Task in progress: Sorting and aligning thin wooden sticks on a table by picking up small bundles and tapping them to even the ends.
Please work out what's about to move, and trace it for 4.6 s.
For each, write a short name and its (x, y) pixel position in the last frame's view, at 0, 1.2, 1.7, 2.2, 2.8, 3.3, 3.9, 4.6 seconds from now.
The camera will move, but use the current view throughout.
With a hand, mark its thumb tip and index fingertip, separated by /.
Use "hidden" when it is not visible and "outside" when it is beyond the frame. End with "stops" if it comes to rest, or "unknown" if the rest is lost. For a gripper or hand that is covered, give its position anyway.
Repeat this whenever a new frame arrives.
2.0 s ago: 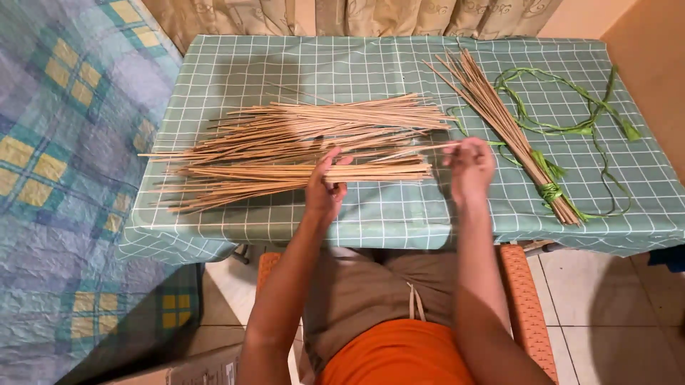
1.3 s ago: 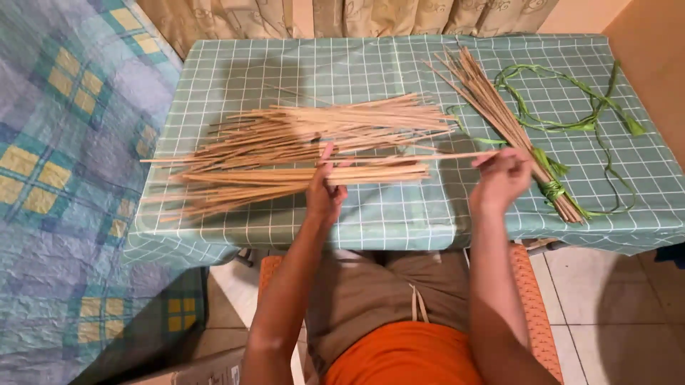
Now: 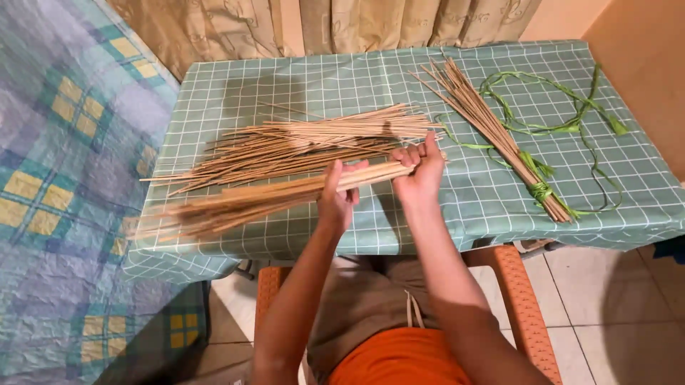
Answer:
untied bundle of thin wooden sticks: (294, 192) (301, 181) (302, 181) (302, 180) (288, 200) (295, 192) (282, 191) (281, 187)
left hand: (338, 162)/(354, 168) (326, 166)/(325, 189) (331, 169)/(329, 190) (342, 161)/(352, 171) (380, 189)/(381, 170) (364, 178)/(367, 174) (358, 181)/(361, 173) (359, 176)/(359, 165)
right hand: (434, 132)/(425, 159) (458, 140)/(441, 131) (468, 146)/(451, 180) (466, 145)/(461, 175) (426, 153)/(424, 181) (425, 155)/(416, 148) (430, 160)/(429, 154) (427, 172)/(424, 173)

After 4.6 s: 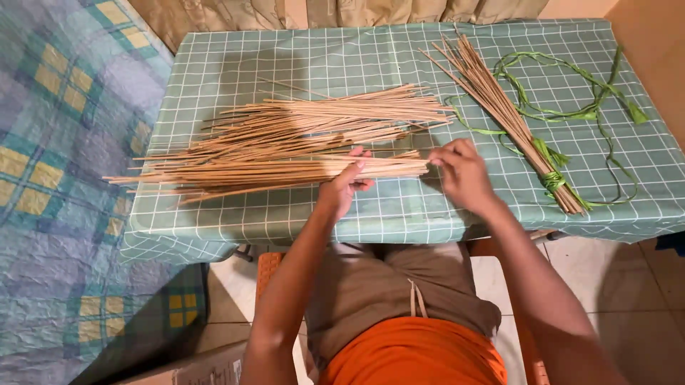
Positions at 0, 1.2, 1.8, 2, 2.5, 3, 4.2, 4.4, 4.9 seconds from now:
left hand: (363, 163)/(362, 150) (357, 161)/(366, 161) (350, 157)/(357, 152) (349, 157)/(353, 149) (351, 156)/(362, 153) (349, 154)/(361, 155) (353, 158)/(350, 144) (346, 155)/(359, 152) (335, 148)/(347, 156)
right hand: (434, 160)/(431, 161) (432, 143)/(425, 135) (448, 141)/(442, 140) (452, 155)/(438, 149) (436, 156)/(418, 153) (438, 153)/(420, 141) (417, 153)/(411, 154) (410, 156)/(400, 156) (428, 139)/(433, 141)

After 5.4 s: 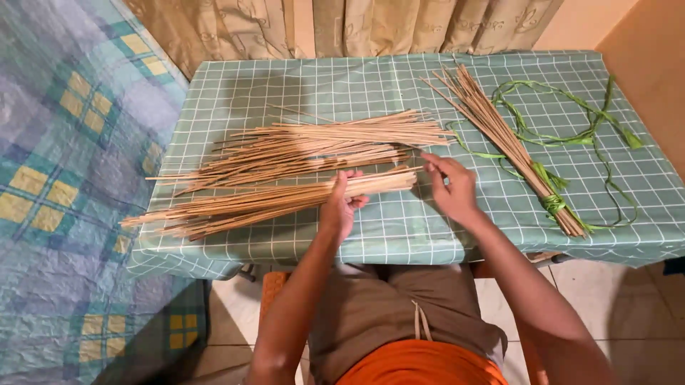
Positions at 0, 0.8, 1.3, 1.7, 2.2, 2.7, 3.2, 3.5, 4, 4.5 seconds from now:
thin wooden stick: hidden hidden (419, 133) (393, 169) (372, 176) (341, 180) hidden hidden hidden hidden
left hand: (341, 171)/(353, 174) (344, 174)/(353, 172) (345, 175)/(350, 164) (347, 175)/(347, 164) stops
right hand: (431, 167)/(421, 159) (427, 144)/(428, 141) (512, 115)/(523, 107) (487, 156)/(495, 147) (460, 170)/(470, 160) (434, 173)/(440, 173) (428, 155)/(423, 150) (421, 150)/(420, 147) (420, 156)/(418, 144) (436, 147)/(428, 146)

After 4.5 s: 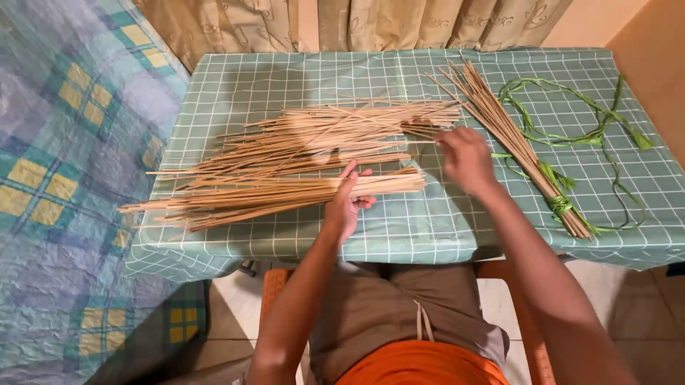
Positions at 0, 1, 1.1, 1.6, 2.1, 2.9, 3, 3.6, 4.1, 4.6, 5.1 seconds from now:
thin wooden stick: (380, 143) (362, 173) (363, 175) hidden hidden hidden hidden hidden hidden hidden hidden
thin wooden stick: hidden hidden hidden hidden hidden (434, 145) (427, 134) (343, 180) hidden hidden hidden
left hand: (354, 174)/(355, 163) (346, 170)/(356, 176) (344, 169)/(354, 175) (342, 169)/(352, 168) (347, 172)/(352, 164) (346, 172)/(351, 163) (347, 172)/(349, 163) (357, 175)/(362, 172) stops
right hand: (442, 145)/(434, 144) (443, 161)/(438, 158) (441, 164)/(437, 161) (444, 170)/(428, 147) (422, 147)/(423, 140) (482, 140)/(479, 136) (484, 140)/(477, 134) (420, 178)/(404, 174) (434, 162)/(435, 153) (429, 160)/(424, 146) (439, 150)/(431, 151)

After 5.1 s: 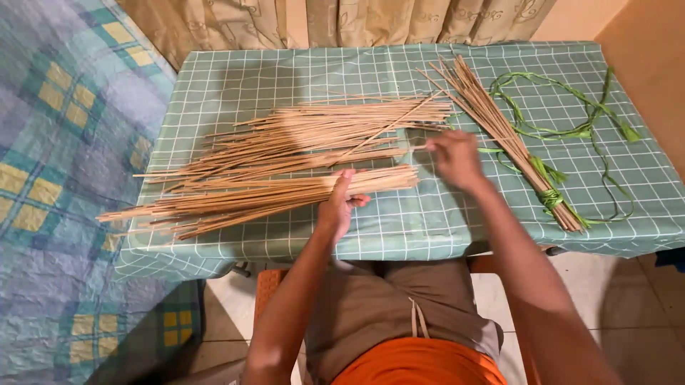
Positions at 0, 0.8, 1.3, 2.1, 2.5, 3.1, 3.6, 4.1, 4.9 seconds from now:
untied bundle of thin wooden sticks: (272, 196) (275, 189) (265, 198) (265, 200) (274, 197) (270, 195) (247, 183) (368, 115) (305, 182)
thin wooden stick: (385, 152) (395, 173) (393, 156) (396, 158) (367, 169) hidden hidden hidden hidden
left hand: (346, 169)/(355, 170) (353, 173)/(358, 167) (342, 170)/(348, 170) (338, 169)/(345, 170) (342, 171)/(348, 170) (348, 171)/(354, 169) (386, 169)/(388, 166) (417, 164)/(407, 173) (359, 171)/(365, 170)
right hand: (432, 147)/(424, 147) (426, 176)/(415, 179) (459, 150)/(463, 146) (455, 147)/(491, 140) (448, 162)/(448, 144) (414, 185)/(418, 159) (401, 194)/(397, 158) (392, 211)/(389, 194) (419, 191)/(403, 169)

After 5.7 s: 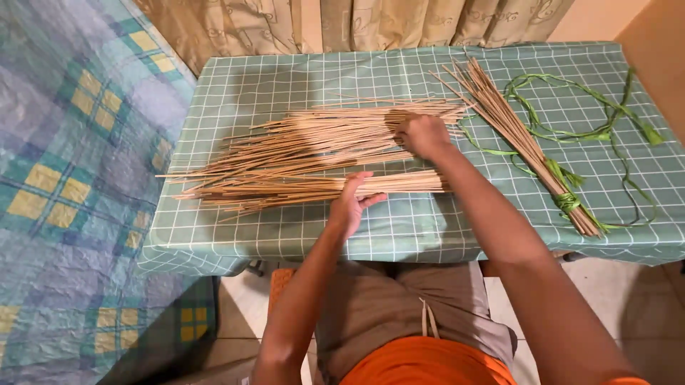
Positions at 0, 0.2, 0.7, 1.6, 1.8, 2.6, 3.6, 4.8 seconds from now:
thin wooden stick: (412, 130) (432, 102) (490, 149) (438, 174) (431, 173) hidden hidden hidden
thin wooden stick: hidden hidden hidden hidden hidden hidden (376, 153) (372, 173)
right hand: (401, 138)/(399, 135) (422, 104)/(422, 103) (486, 144)/(489, 143) (488, 170)/(554, 169) (487, 169)/(540, 167) (475, 144)/(476, 134) (450, 134)/(445, 132) (465, 167)/(464, 162)

